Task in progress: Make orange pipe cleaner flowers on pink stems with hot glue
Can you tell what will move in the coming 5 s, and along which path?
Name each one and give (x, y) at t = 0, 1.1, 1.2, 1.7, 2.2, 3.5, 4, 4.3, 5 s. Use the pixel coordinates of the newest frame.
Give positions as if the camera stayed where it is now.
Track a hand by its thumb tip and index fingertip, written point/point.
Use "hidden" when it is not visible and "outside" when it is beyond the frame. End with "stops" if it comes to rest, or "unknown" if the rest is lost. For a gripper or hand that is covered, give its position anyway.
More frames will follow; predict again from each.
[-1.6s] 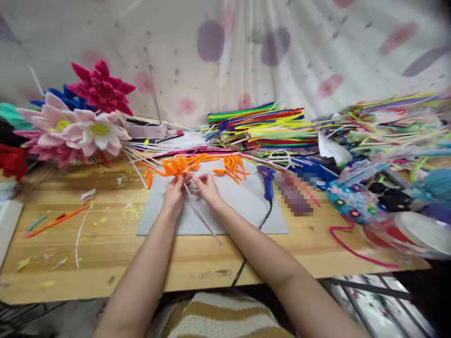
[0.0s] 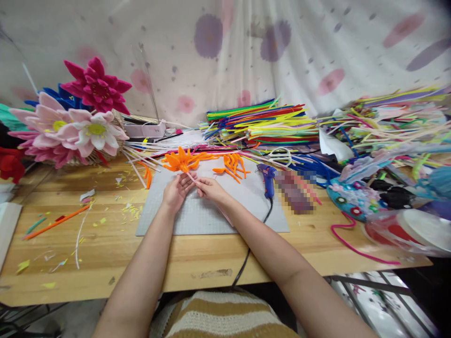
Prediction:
orange pipe cleaner flower on pink stem: (183, 163) (204, 156) (203, 155) (211, 152) (215, 151) (222, 148) (218, 149) (221, 150) (206, 153)
short pink scrap strip: hidden hidden hidden hidden (210, 182) hidden (125, 193) stops
left hand: (180, 174)/(190, 173) (159, 176)/(158, 178) (159, 177)/(159, 177) (191, 184)/(191, 196) (189, 206)/(189, 192) (218, 199)/(220, 193) (151, 201)/(153, 194) (209, 214)/(212, 200) (187, 181)/(187, 176)
right hand: (194, 182)/(194, 187) (214, 177)/(210, 181) (213, 177)/(209, 180) (218, 173)/(213, 175) (220, 170)/(216, 173) (224, 170)/(219, 173) (221, 172)/(216, 174) (222, 172)/(218, 175) (212, 178)/(208, 181)

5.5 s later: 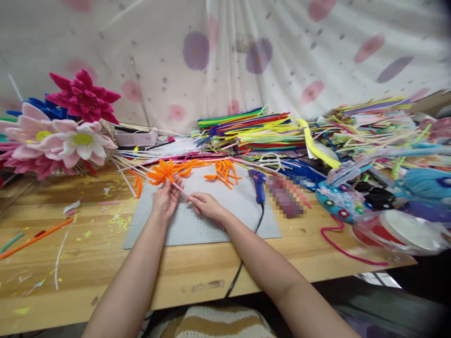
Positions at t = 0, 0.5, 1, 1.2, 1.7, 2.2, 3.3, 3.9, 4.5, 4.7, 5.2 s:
orange pipe cleaner flower on pink stem: (166, 174) (150, 173) (151, 172) (146, 171) (150, 172) (141, 176) (145, 170) (144, 174) (143, 176) stops
left hand: (168, 178)/(174, 177) (157, 176)/(161, 175) (157, 175)/(159, 175) (150, 173)/(157, 171) (153, 175)/(157, 177) (146, 176)/(148, 174) (151, 173)/(157, 172) (148, 174)/(153, 171) (147, 174)/(151, 178) stops
right hand: (189, 198)/(184, 204) (189, 202)/(185, 208) (191, 203)/(188, 209) (192, 201)/(189, 207) (191, 206)/(189, 211) (188, 208)/(189, 217) (190, 204)/(187, 208) (191, 205)/(190, 211) stops

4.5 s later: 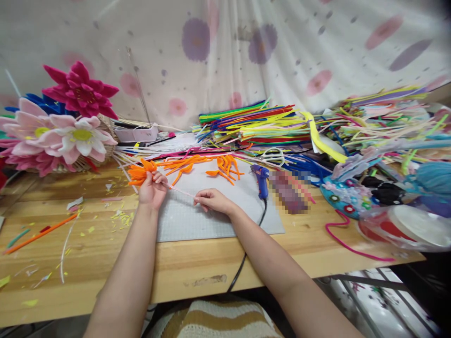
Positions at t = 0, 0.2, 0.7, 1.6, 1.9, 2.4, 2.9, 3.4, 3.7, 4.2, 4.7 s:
orange pipe cleaner flower on pink stem: (143, 172) (142, 172) (140, 172) (182, 171) (190, 175) (192, 178) (183, 186) (188, 184) (190, 185) (192, 187) (190, 191)
left hand: (148, 170)/(151, 174) (148, 170)/(152, 174) (150, 170)/(152, 174) (187, 178)/(186, 181) (187, 184)/(183, 187) (190, 187)/(187, 190) (185, 190)/(179, 192) (182, 190)/(184, 188) (182, 189)/(184, 186) (186, 192)/(187, 193) (184, 196)/(187, 196)
right hand: (194, 200)/(194, 206) (194, 199)/(194, 206) (193, 200)/(193, 206) (205, 181)/(206, 173) (201, 187)/(205, 177) (204, 183)/(207, 182) (211, 175)/(208, 180) (193, 188)/(197, 172) (195, 183)/(194, 174) (196, 184)/(195, 182) (191, 200)/(189, 181)

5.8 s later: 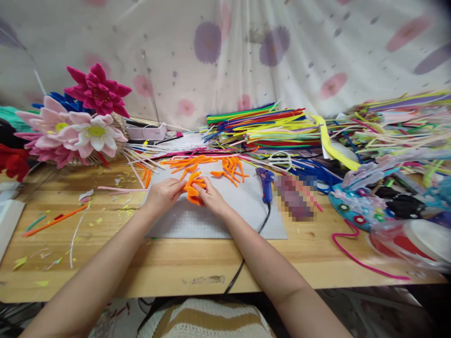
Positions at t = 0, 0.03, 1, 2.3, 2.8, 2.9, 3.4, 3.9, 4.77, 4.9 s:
orange pipe cleaner flower on pink stem: (194, 188) (194, 188) (194, 189) (194, 186) (198, 187) (198, 187) (192, 180) (178, 166) stops
left hand: (184, 188)/(186, 185) (184, 188)/(187, 185) (186, 189)/(189, 185) (193, 195)/(192, 199) (197, 196)/(194, 200) (197, 196)/(195, 201) (193, 191)/(193, 194) (179, 172)/(181, 176) (171, 173)/(178, 171) (174, 172)/(181, 172)
right hand: (193, 185)/(194, 184) (193, 186)/(194, 184) (196, 183)/(199, 184) (202, 184)/(204, 186) (206, 182)/(209, 189) (207, 182)/(209, 189) (218, 175)/(215, 177) (218, 177)/(216, 182) (227, 180)/(228, 177) (228, 180)/(228, 179)

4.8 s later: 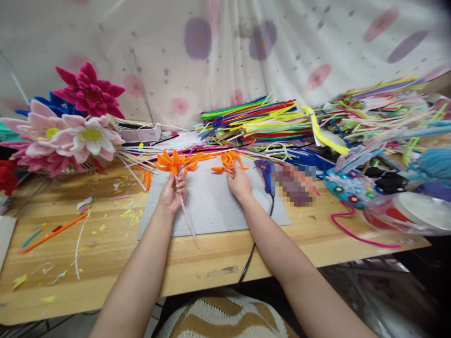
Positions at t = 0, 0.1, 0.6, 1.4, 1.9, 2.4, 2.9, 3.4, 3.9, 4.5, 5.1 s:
orange pipe cleaner petal: (219, 170) (218, 171) (202, 176) (197, 181) (195, 178) (196, 178) (196, 180) stops
blue hot glue gun: (266, 172) (266, 172) (266, 172) (266, 172) (266, 172) (269, 168) (272, 163) (234, 179) stops
left hand: (172, 172)/(180, 170) (176, 171)/(182, 170) (192, 176)/(191, 166) (199, 179)/(194, 179) (191, 175)/(188, 180) (193, 176)/(191, 179) (196, 177)/(193, 177) (199, 179)/(193, 177) stops
right hand: (228, 175)/(228, 171) (228, 175)/(228, 174) (215, 176)/(215, 178) (206, 182)/(205, 183) (224, 176)/(226, 182) unknown

